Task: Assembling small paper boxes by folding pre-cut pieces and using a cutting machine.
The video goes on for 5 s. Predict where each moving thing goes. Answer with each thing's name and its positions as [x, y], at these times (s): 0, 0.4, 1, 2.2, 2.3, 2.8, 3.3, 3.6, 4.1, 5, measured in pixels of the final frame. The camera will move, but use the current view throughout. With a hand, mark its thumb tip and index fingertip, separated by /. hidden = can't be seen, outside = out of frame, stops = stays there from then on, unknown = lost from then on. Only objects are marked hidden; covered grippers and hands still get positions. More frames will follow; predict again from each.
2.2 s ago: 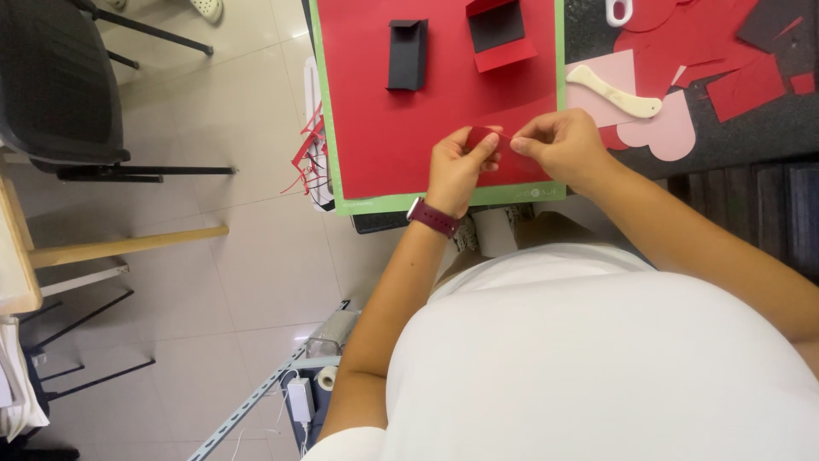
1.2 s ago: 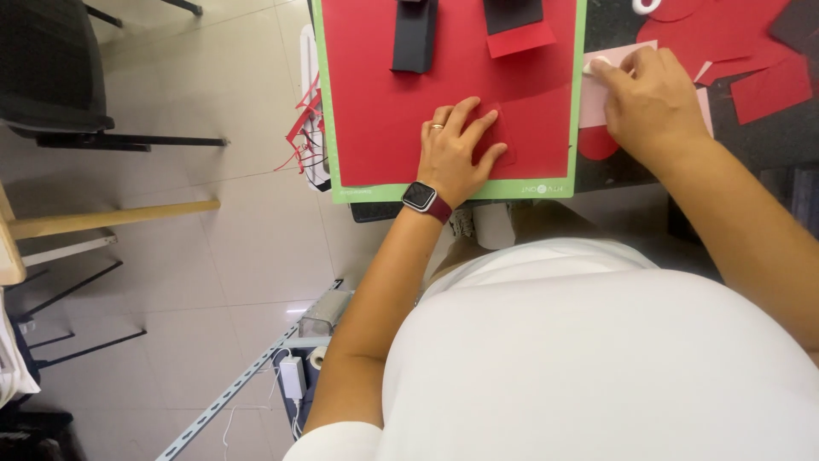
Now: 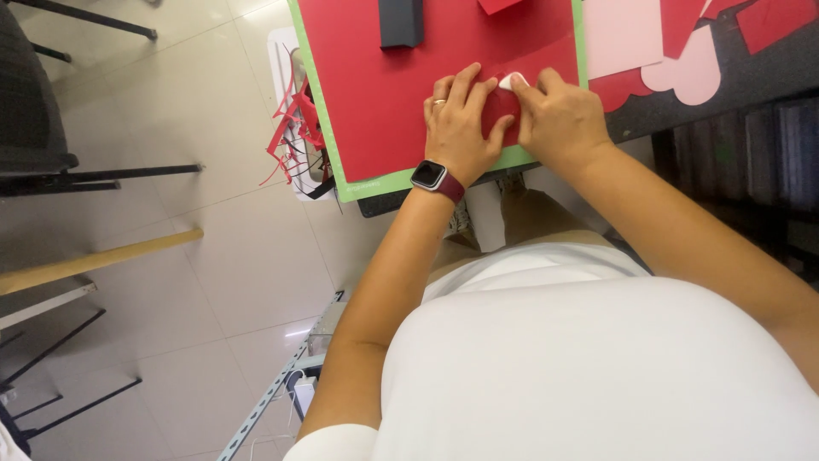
small red folded paper strip: [499, 97] [499, 94] [497, 100] [628, 43] [638, 37] [625, 20] [459, 14] [415, 18] [341, 24] [338, 26]
cream bone folder: [511, 83] [516, 91] [572, 96] [809, 14] stops
black paper box: [401, 22] [401, 22] [401, 22] [401, 22] [401, 22] [401, 22] [401, 22] [401, 22] [394, 4] outside
black paper box with red flaps: [499, 4] [499, 4] [499, 4] [499, 4] [499, 4] [499, 4] [499, 4] outside outside outside
left hand: [506, 119]/[493, 86] [506, 116]/[492, 83] [527, 130]/[490, 54] [670, 33]/outside [681, 26]/outside [644, 11]/outside [458, 31]/[446, 4] [398, 43]/[390, 9] [331, 50]/[323, 21] [418, 46]/outside
right hand: [529, 104]/[515, 75] [538, 108]/[524, 88] [599, 116]/[576, 87] [649, 47]/[636, 31] [657, 44]/[648, 25] [646, 26]/outside [557, 4]/outside outside outside outside

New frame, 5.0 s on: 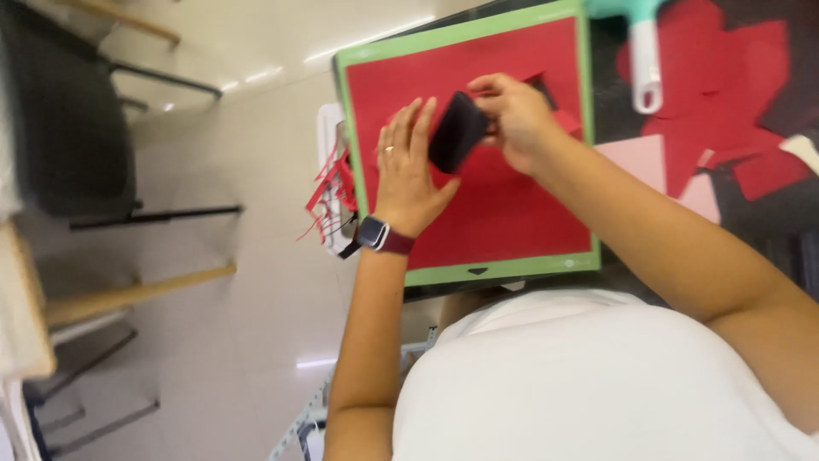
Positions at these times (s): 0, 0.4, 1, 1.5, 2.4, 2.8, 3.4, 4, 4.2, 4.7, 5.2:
red paper square: hidden hidden outside outside outside [799, 122] [741, 64] [785, 68] stops
pink tabbed paper piece: hidden hidden hidden hidden outside outside outside outside [783, 116] [635, 155] [536, 201]
left hand: [455, 180]/[428, 104] [467, 147]/[449, 98] [650, 92]/[675, 48] outside outside [799, 105]/[810, 61] [743, 55]/[764, 18] [812, 122]/[797, 83] [742, 125]/[731, 97] [608, 167]/[585, 137] [516, 213]/[490, 188]
right hand: [476, 106]/[470, 90] [498, 120]/[491, 89] outside outside outside outside outside outside [810, 162]/[807, 133] [681, 194]/[668, 157] [592, 224]/[579, 180]

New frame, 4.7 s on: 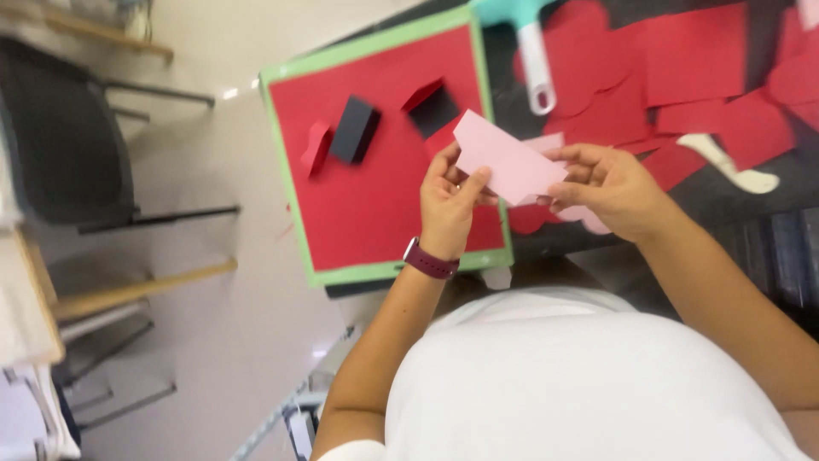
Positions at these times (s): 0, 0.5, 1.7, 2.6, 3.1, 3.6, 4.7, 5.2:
pink tabbed paper piece: [507, 160] [424, 205] [416, 213] [408, 213] [393, 215] [420, 209] [420, 186] [422, 184]
left hand: [485, 172]/[467, 143] [410, 217]/[389, 194] [405, 237]/[375, 206] [421, 234]/[370, 200] [389, 226]/[391, 216] [453, 240]/[438, 236] [445, 235]/[430, 220] [453, 224]/[437, 217]
right hand: [551, 196]/[544, 159] [472, 226]/[465, 184] [454, 243]/[451, 245] [428, 255]/[431, 242] [411, 213]/[404, 218] [454, 221]/[447, 209] [453, 212]/[457, 215] [449, 214]/[454, 211]

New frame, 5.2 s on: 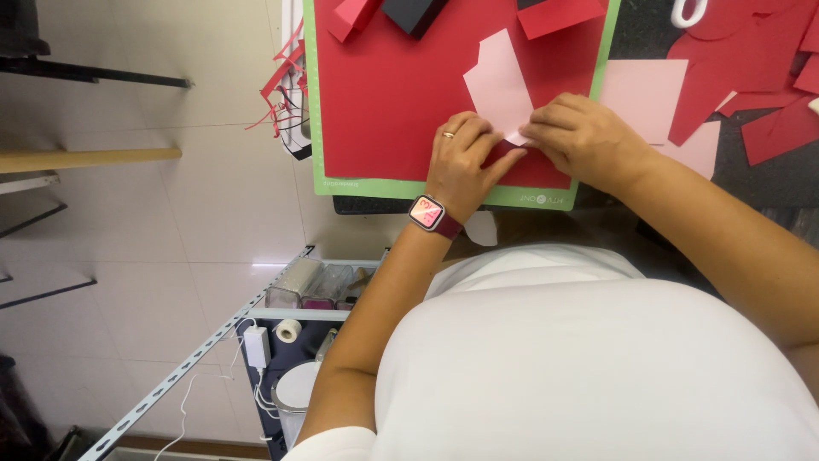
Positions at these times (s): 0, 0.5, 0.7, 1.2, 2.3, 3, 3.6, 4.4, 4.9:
cream bone folder: [815, 105] [815, 105] [815, 105] [815, 105] [815, 105] [815, 105] outside [562, 122] [617, 90]
pink tabbed paper piece: [500, 87] [499, 85] [498, 82] [499, 81] [503, 81] [508, 84] [543, 93] stops
green cutting mat with red sheet: [454, 61] [454, 61] [454, 61] [454, 61] [454, 61] [462, 39] [469, 69] stops
left hand: [520, 149]/[502, 135] [509, 140]/[501, 141] [496, 135]/[500, 140] [482, 126]/[513, 128] [487, 132]/[518, 125] [485, 134]/[523, 127] [533, 131]/[553, 118] [550, 108]/[555, 106] [548, 111]/[553, 100]
right hand: [524, 134]/[528, 132] [523, 129]/[530, 128] [518, 123]/[527, 123] [509, 129]/[542, 109] [525, 119]/[535, 102] [526, 115]/[560, 98] outside [559, 125]/[572, 124] [611, 91]/[627, 91]

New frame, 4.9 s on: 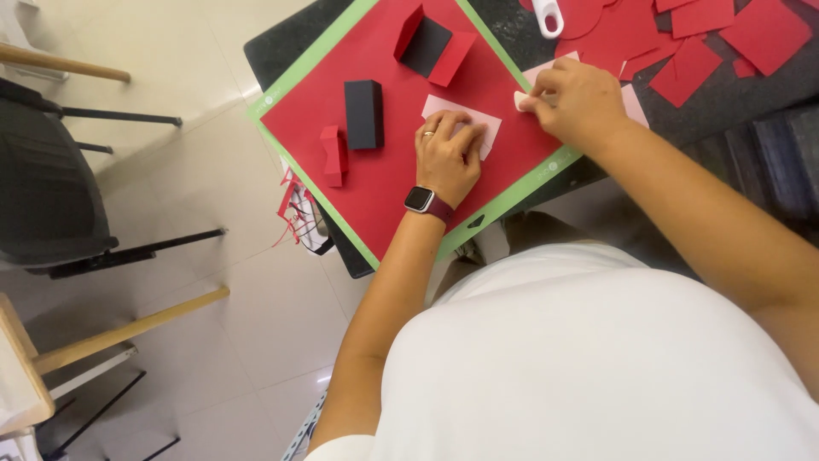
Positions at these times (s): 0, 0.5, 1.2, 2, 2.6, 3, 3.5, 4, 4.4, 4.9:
cream bone folder: [525, 101] [569, 100] [569, 100] [569, 100] [569, 100] [569, 100] [569, 100] [569, 100] [569, 100] [546, 100]
pink tabbed paper piece: [466, 124] [477, 120] [463, 161] [459, 153] [455, 151] [454, 146] [458, 147] [456, 148] [465, 149] [484, 139]
left hand: [480, 136]/[480, 127] [511, 149]/[496, 152] [475, 196]/[473, 191] [483, 193]/[470, 186] [474, 182]/[466, 192] [471, 173]/[465, 182] [461, 172]/[454, 179] [459, 176]/[452, 182] [449, 184]/[467, 171] [500, 158]/[479, 158]
right hand: [522, 103]/[534, 99] [506, 136]/[508, 110] [443, 133]/[432, 142] [481, 181]/[486, 175] [482, 171]/[485, 161] [478, 168]/[484, 164] [476, 154]/[476, 152] [476, 172]/[483, 152] [503, 143]/[505, 128] [566, 112]/[543, 94]

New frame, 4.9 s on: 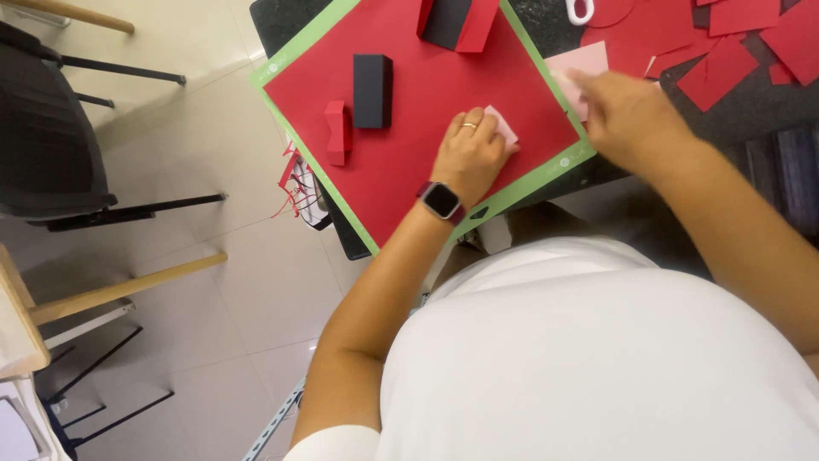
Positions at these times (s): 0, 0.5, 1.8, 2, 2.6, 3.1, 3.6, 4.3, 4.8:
cream bone folder: [571, 90] [515, 120] [558, 104] [605, 44] [608, 78] stops
pink tabbed paper piece: [500, 125] [485, 126] [500, 120] [506, 129] [507, 141] [495, 146] [486, 137] stops
left hand: [516, 147]/[493, 145] [516, 162]/[502, 132] [506, 143]/[504, 109] [501, 130]/[515, 112] [473, 109]/[473, 107] [479, 161]/[486, 158] [487, 167]/[465, 155] [482, 162]/[464, 167] [474, 157]/[448, 117]
right hand: [590, 103]/[568, 82] [531, 133]/[520, 126] [581, 126]/[567, 112] [616, 84]/[605, 54] [532, 153]/[526, 110] [504, 125]/[506, 116] [499, 156]/[502, 146] [494, 149]/[503, 142] [496, 108]/[502, 118]

